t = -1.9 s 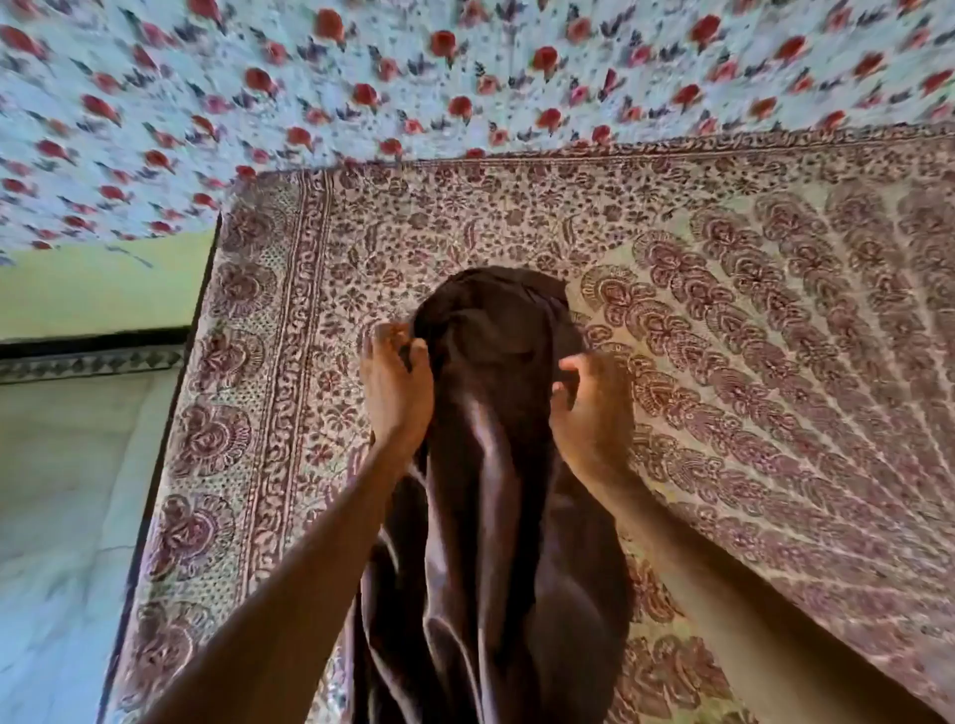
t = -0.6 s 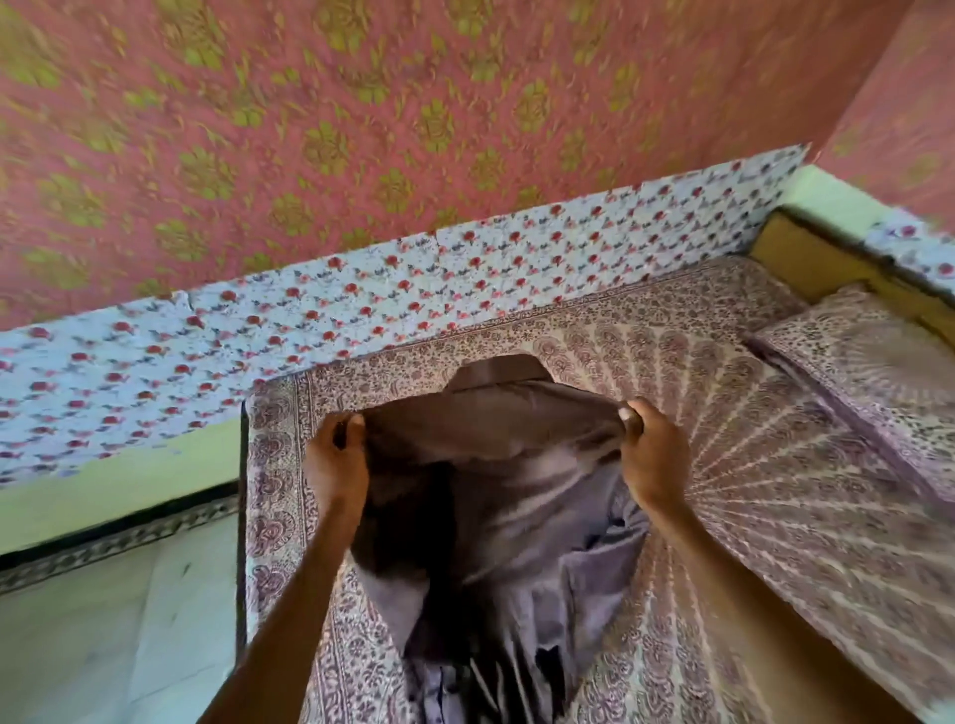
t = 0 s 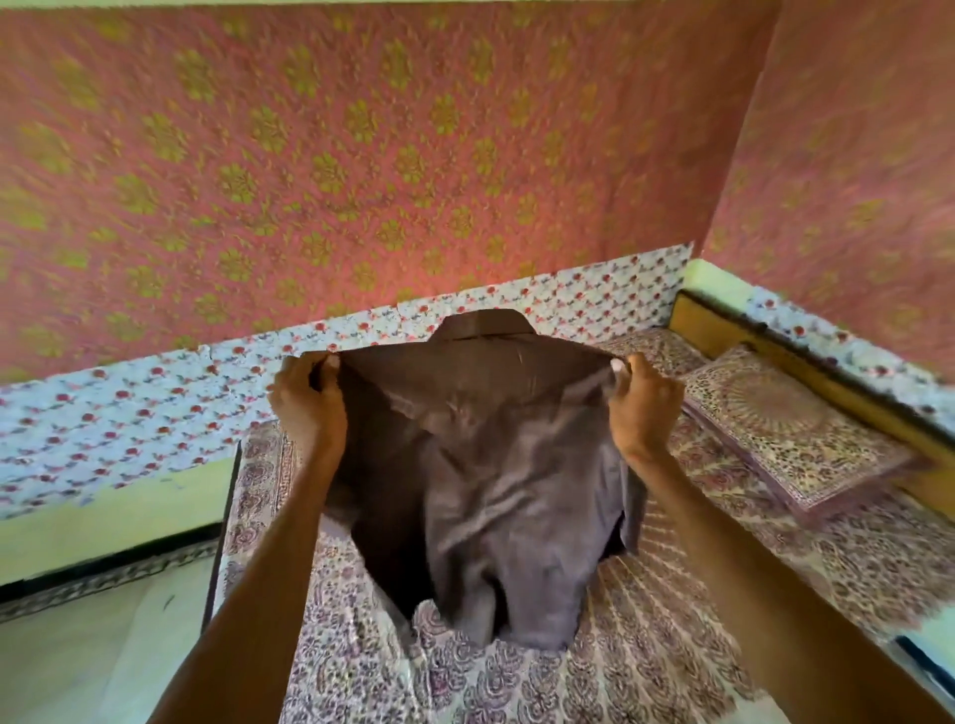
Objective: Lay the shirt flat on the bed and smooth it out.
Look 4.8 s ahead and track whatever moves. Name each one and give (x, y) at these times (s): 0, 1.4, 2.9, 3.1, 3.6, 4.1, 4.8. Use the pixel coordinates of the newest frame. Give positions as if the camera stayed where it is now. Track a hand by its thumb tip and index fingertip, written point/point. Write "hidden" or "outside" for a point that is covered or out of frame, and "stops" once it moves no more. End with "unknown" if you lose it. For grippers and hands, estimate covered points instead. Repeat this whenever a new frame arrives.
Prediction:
dark brown long-sleeved shirt: (492, 485) (611, 645) (523, 504) stops
left hand: (332, 357)/(330, 360) (449, 509)/(465, 497) (462, 453)/(448, 448) (461, 450)/(450, 447) (487, 426)/(480, 430) (485, 432)/(476, 425) (502, 460)/(490, 448)
right hand: (621, 369)/(621, 371) (716, 492)/(716, 473) (554, 432)/(558, 433) (552, 432)/(555, 430) (514, 419)/(518, 423) (510, 424)/(520, 429) (514, 450)/(517, 440)

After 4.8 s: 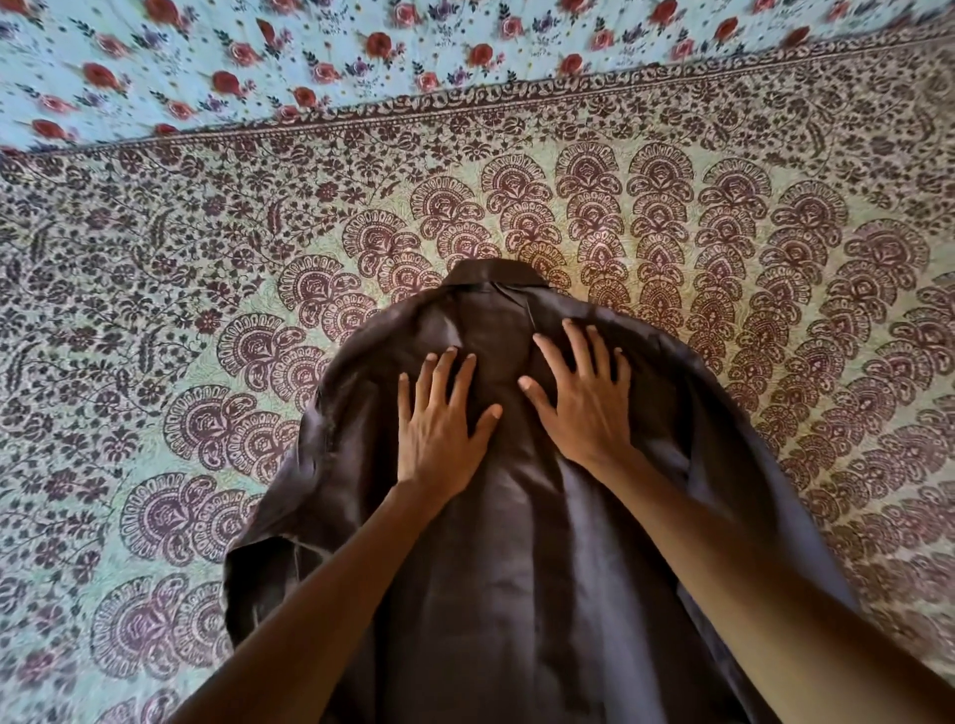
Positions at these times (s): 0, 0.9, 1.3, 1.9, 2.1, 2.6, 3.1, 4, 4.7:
dark brown long-sleeved shirt: (515, 545) (497, 562) (491, 548) (481, 535) (475, 534) (478, 524) (478, 521) (489, 534) (512, 614)
left hand: (491, 407)/(465, 359) (346, 355)/(356, 377) (338, 327)/(338, 333) (303, 335)/(286, 299) (406, 371)/(415, 344) (594, 396)/(574, 322) (596, 401)/(564, 307) (654, 432)/(620, 367) (677, 710)/(686, 660)
right hand: (528, 378)/(544, 341) (407, 378)/(413, 340) (394, 381)/(409, 327) (399, 350)/(409, 307) (491, 340)/(491, 315) (702, 360)/(705, 343) (708, 318)/(734, 325) (846, 390)/(858, 416) (737, 699)/(774, 673)

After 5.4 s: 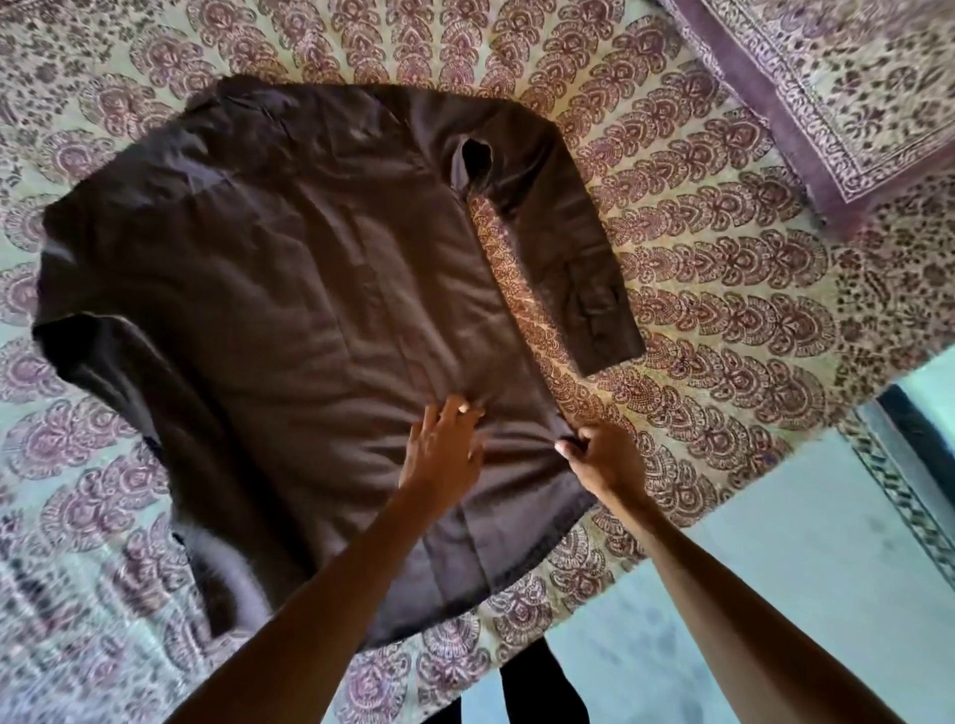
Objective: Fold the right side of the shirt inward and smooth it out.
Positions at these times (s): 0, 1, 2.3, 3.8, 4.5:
dark brown long-sleeved shirt: (328, 351) (350, 364) (290, 359) (280, 390) (300, 400)
left hand: (479, 446)/(481, 411) (186, 557)/(176, 551) (74, 329)/(92, 325) (208, 652)/(186, 666) (277, 698)/(288, 638)
right hand: (558, 439)/(576, 444) (332, 567)/(336, 545) (172, 467)/(188, 456) (283, 687)/(276, 651) (381, 671)/(388, 638)

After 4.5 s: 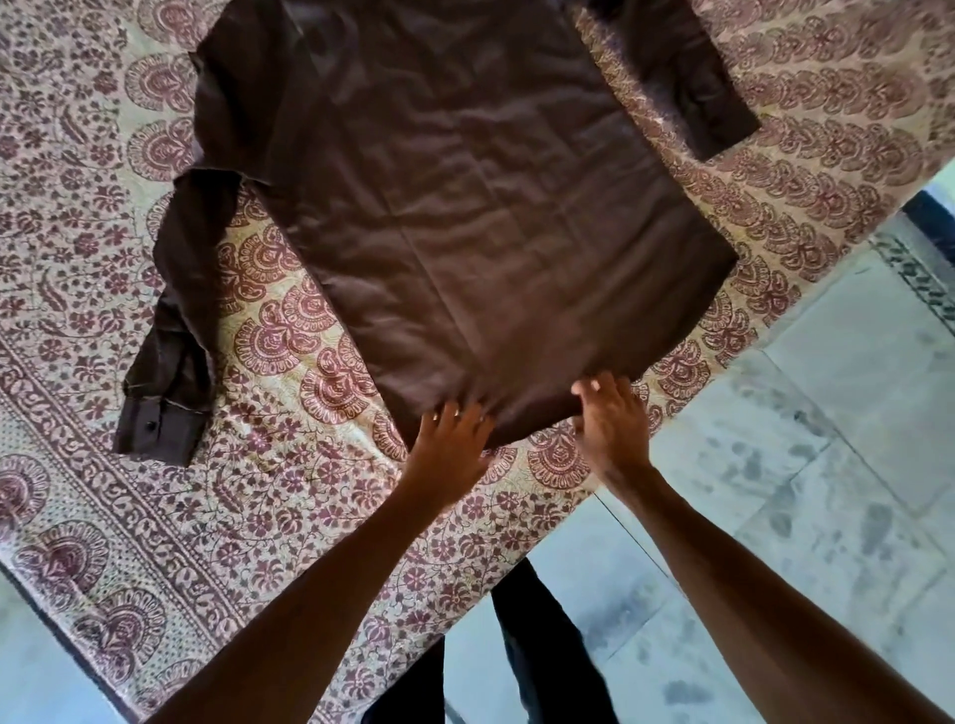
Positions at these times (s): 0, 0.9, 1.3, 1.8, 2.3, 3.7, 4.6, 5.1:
dark brown long-sleeved shirt: (470, 187) (496, 208) (498, 213) (504, 209) (508, 210) (494, 196) (490, 193) (472, 139)
left hand: (486, 465)/(482, 419) (580, 424)/(566, 368) (581, 376)/(587, 342) (590, 368)/(580, 344) (603, 374)/(583, 364) (630, 340)/(635, 320) (639, 309)/(648, 290) (591, 72)/(575, 64)
right hand: (575, 425)/(578, 395) (618, 383)/(620, 378) (625, 364)/(631, 370) (619, 373)/(637, 376) (625, 376)/(628, 384) (735, 269)/(732, 258) (729, 254)/(746, 251) (700, 41)/(710, 34)

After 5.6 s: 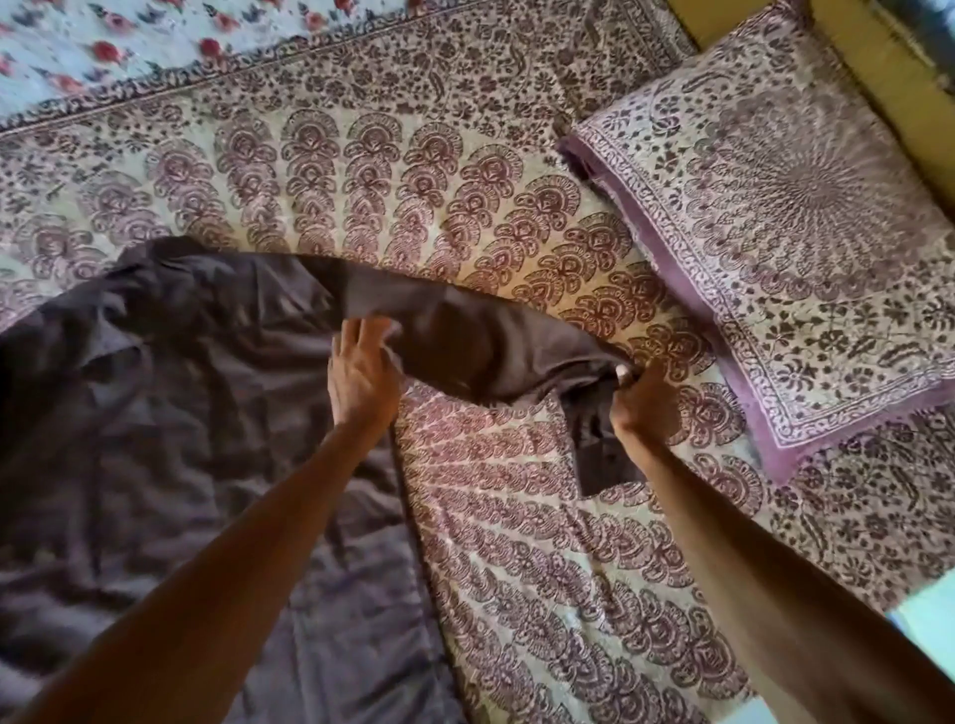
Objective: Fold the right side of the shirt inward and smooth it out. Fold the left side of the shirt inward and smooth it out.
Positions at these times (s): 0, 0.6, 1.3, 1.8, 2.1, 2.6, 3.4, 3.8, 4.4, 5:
dark brown long-sleeved shirt: (194, 500) (287, 431) (306, 421) (317, 418) (305, 429) (212, 467) (314, 407) (314, 416) (213, 515) (135, 519)
left hand: (377, 351)/(385, 329) (519, 343)/(485, 289) (520, 343)/(486, 290) (522, 343)/(487, 288) (499, 330)/(483, 290) (346, 332)/(342, 296) (499, 342)/(485, 301) (494, 340)/(482, 301) (209, 434)/(223, 414) outside
right hand: (633, 372)/(653, 368) (670, 299)/(675, 275) (683, 344)/(679, 353) (752, 320)/(767, 334) (731, 343)/(778, 343) (385, 336)/(379, 295) (596, 338)/(627, 310) (625, 348)/(643, 320) (306, 423)/(307, 410) outside/(5, 421)

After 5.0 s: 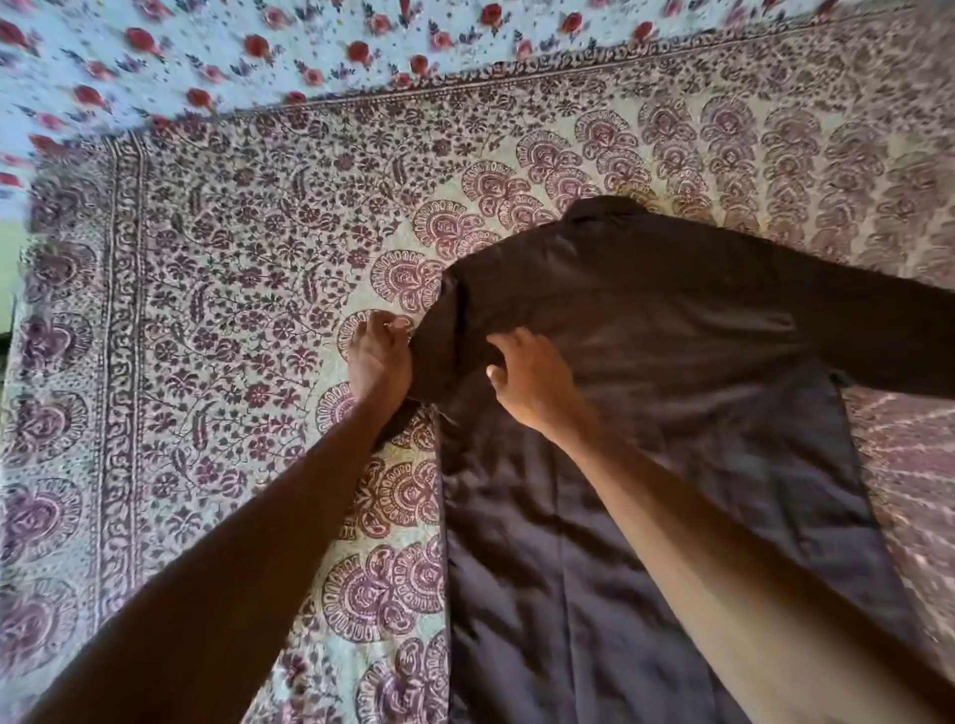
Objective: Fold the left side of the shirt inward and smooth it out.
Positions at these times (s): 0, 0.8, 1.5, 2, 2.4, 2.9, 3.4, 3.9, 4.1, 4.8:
dark brown long-sleeved shirt: (642, 455) (631, 436) (636, 433) (625, 435) (584, 439) (481, 456) (475, 428) (543, 435) (590, 437) (590, 431)
left hand: (396, 326)/(394, 324) (409, 305)/(393, 302) (407, 305)/(395, 317) (340, 320)/(333, 349) (256, 480)/(233, 476) (80, 394)/(62, 401) (128, 401)/(94, 372) (235, 364)/(212, 321) (376, 342)/(376, 303) (372, 325)/(358, 295)
right hand: (491, 367)/(491, 337) (470, 305)/(483, 273) (458, 323)/(477, 271) (458, 323)/(472, 273) (329, 440)/(313, 424) (250, 412)/(241, 392) (209, 413)/(230, 354) (369, 340)/(366, 307) (424, 320)/(430, 283) (429, 308)/(438, 273)

